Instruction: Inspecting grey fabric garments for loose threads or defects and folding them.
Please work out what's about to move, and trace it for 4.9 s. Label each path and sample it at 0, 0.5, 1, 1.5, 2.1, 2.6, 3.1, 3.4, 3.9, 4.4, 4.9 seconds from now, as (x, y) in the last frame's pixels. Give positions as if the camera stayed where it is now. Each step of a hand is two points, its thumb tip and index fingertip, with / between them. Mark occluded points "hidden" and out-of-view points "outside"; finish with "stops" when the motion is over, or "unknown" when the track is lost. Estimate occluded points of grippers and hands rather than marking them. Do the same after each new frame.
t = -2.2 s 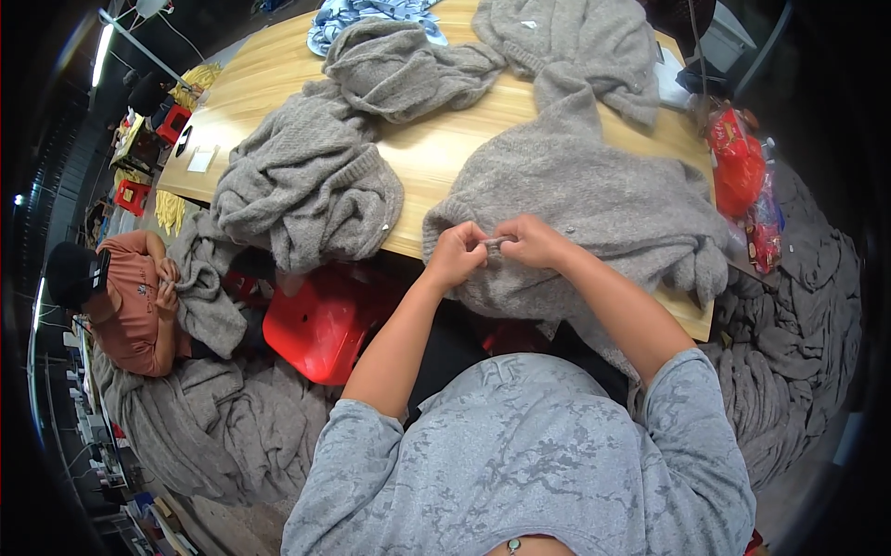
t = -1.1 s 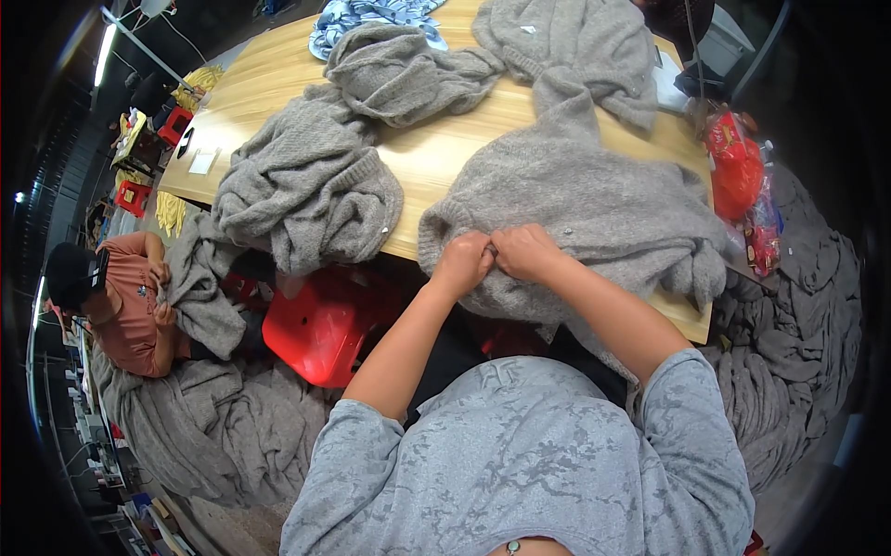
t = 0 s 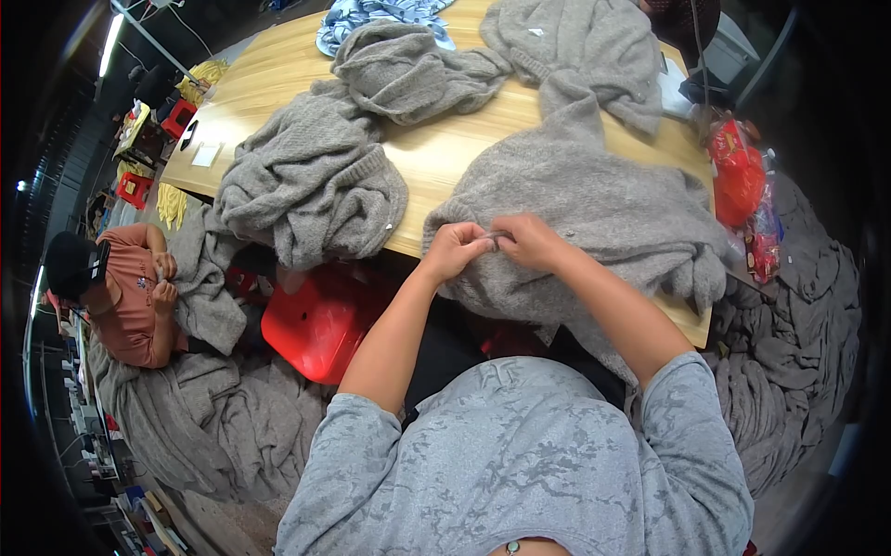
left hand: (486, 242)/(488, 246) (489, 246)/(491, 248) (524, 245)/(522, 236) (523, 260)/(518, 260) (523, 260)/(533, 253) (524, 252)/(529, 237) (530, 250)/(532, 239) (527, 248)/(526, 244) (525, 248)/(520, 250) (519, 245)/(525, 247) (518, 244)/(520, 243)
right hand: (499, 241)/(500, 235) (570, 253)/(576, 246) (552, 248)/(559, 239) (533, 260)/(538, 257) (541, 239)/(541, 237) (536, 239)/(538, 244) (539, 249)/(543, 242) (538, 245)/(539, 241) (534, 237)/(536, 234) (536, 240)/(535, 238) (531, 249)/(535, 244)

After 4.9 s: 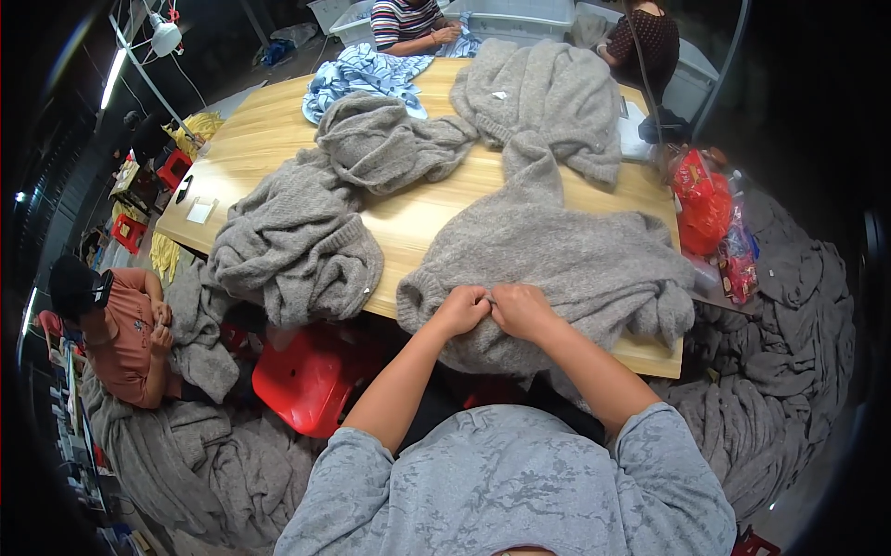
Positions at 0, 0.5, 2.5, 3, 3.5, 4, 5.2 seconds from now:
left hand: (486, 301)/(489, 300) (483, 304)/(490, 308) (493, 302)/(502, 292) (486, 300)/(488, 287) (522, 302)/(518, 302) (515, 307)/(510, 304) (521, 325)/(527, 318)
right hand: (497, 306)/(501, 300) (496, 308)/(500, 307) (548, 314)/(557, 309) (567, 312)/(572, 300) (526, 314)/(533, 303) (519, 315)/(529, 307) (535, 304)/(535, 301)

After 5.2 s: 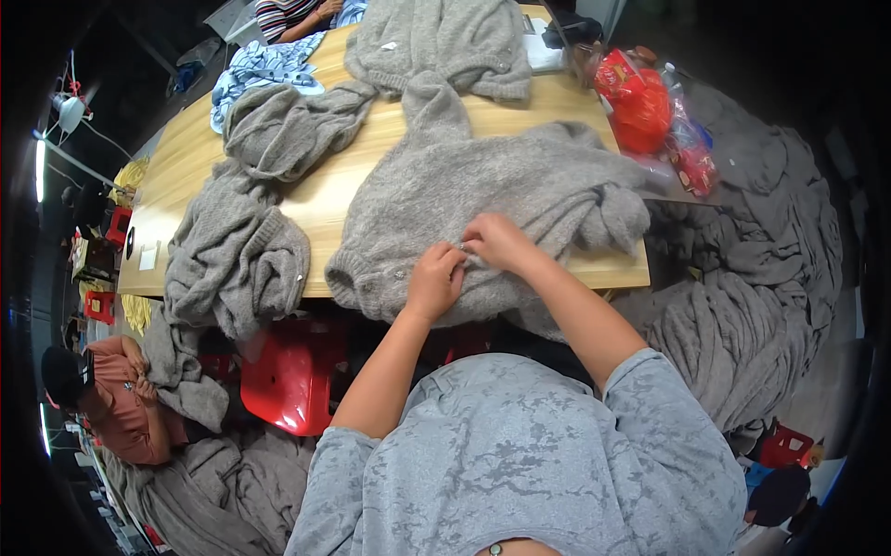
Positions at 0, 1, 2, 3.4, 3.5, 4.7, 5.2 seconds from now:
grey knit cardigan: (473, 215) (484, 203) (491, 204) (474, 249) (460, 260) hidden hidden
left hand: (458, 268)/(463, 259) (447, 253)/(451, 242) (437, 251)/(440, 247) (347, 342)/(360, 316) (339, 334)/(352, 307) (357, 267)/(357, 257) (278, 261)/(241, 242)
right hand: (469, 243)/(469, 239) (460, 253)/(462, 246) (457, 248)/(459, 243) (420, 292)/(408, 267) (410, 312)/(399, 291) (667, 311)/(666, 308) (685, 254)/(681, 250)

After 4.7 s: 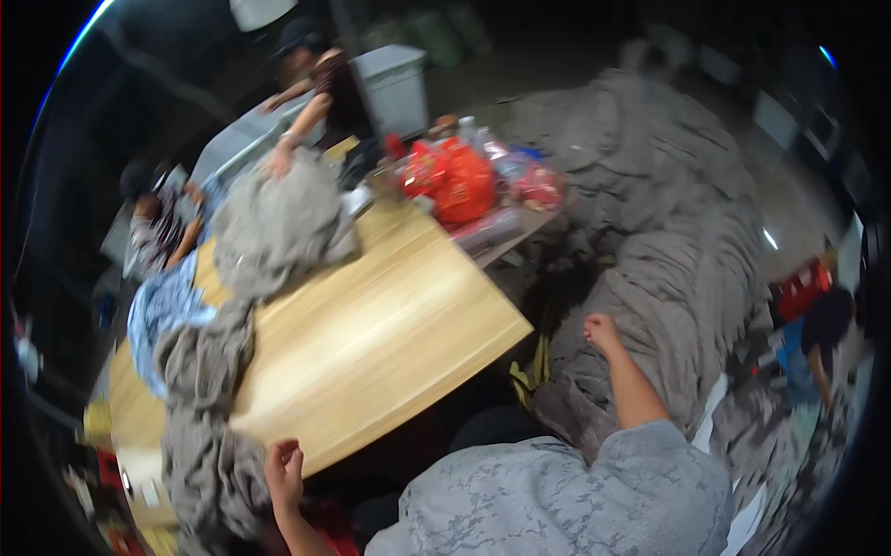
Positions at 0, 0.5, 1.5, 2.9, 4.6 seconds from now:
grey knit cardigan: (234, 480) (227, 476) (310, 385) (397, 358) (259, 322)
grey knit cardigan: (187, 466) (187, 466) (231, 466) (209, 429) outside
left hand: (298, 450)/(295, 443) (250, 467)/(215, 462) (256, 473)/(223, 480) (185, 419)/(169, 417) unknown
right hand: (587, 320)/(585, 319) (561, 271)/(557, 271) (352, 209)/(334, 218) (431, 225)/(405, 230) outside

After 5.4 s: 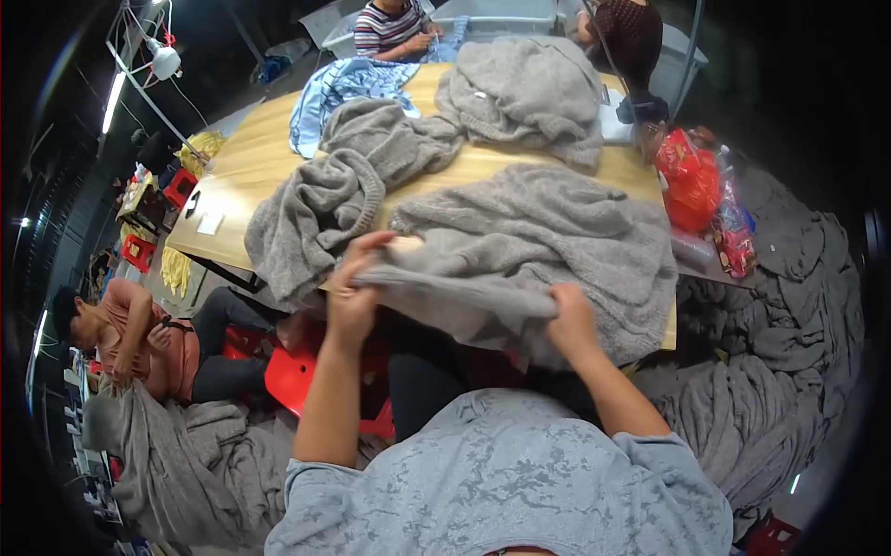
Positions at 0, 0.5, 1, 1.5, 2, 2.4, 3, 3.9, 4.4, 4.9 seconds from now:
grey knit cardigan: (522, 264) (517, 269) (518, 265) (530, 258) (531, 264) (525, 263) (535, 261) (560, 258) (562, 261) (561, 265)
left hand: (388, 278)/(395, 265) (403, 270)/(393, 259) (392, 233)/(394, 215) (420, 267)/(434, 241) (411, 267)/(411, 278) (419, 298)/(417, 296) (431, 297)/(432, 290) (419, 274)/(419, 262) (427, 277)/(425, 275) (423, 277)/(420, 277)
right hand: (555, 308)/(552, 292) (629, 258)/(634, 245) (567, 224)/(569, 216) (650, 236)/(635, 219) (421, 274)/(419, 262) (437, 288)/(444, 284) (454, 295)/(456, 285) (424, 261)/(428, 265) (435, 280)/(439, 270) (431, 280)/(439, 280)

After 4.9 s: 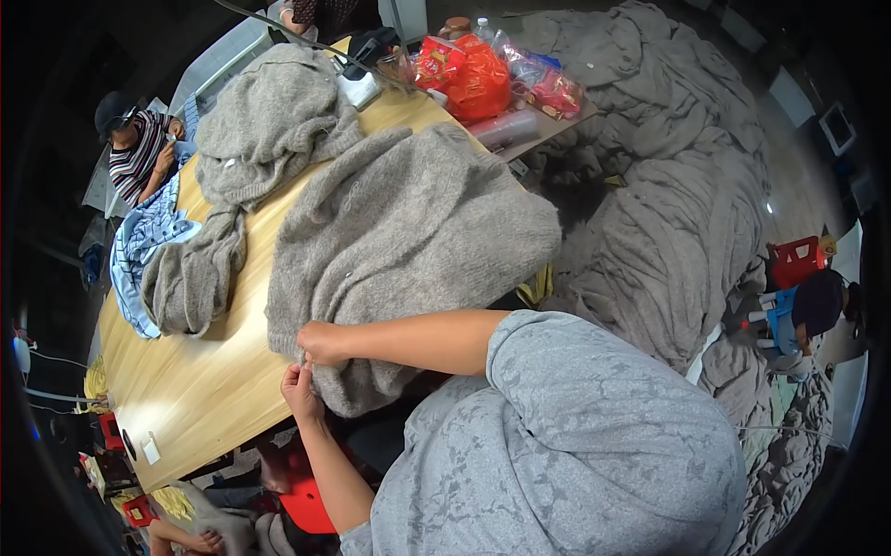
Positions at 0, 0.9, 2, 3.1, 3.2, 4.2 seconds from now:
grey knit cardigan: (401, 250) (375, 275) (376, 270) stops
left hand: (305, 364)/(303, 367) (297, 366)/(286, 360) (331, 346)/(333, 347) (335, 353)/(330, 343) (336, 353)/(330, 343) (326, 347)/(323, 337)
right hand: (312, 362)/(317, 355) (360, 362)/(363, 348) (340, 339)/(336, 330) (331, 334)/(333, 330) stops

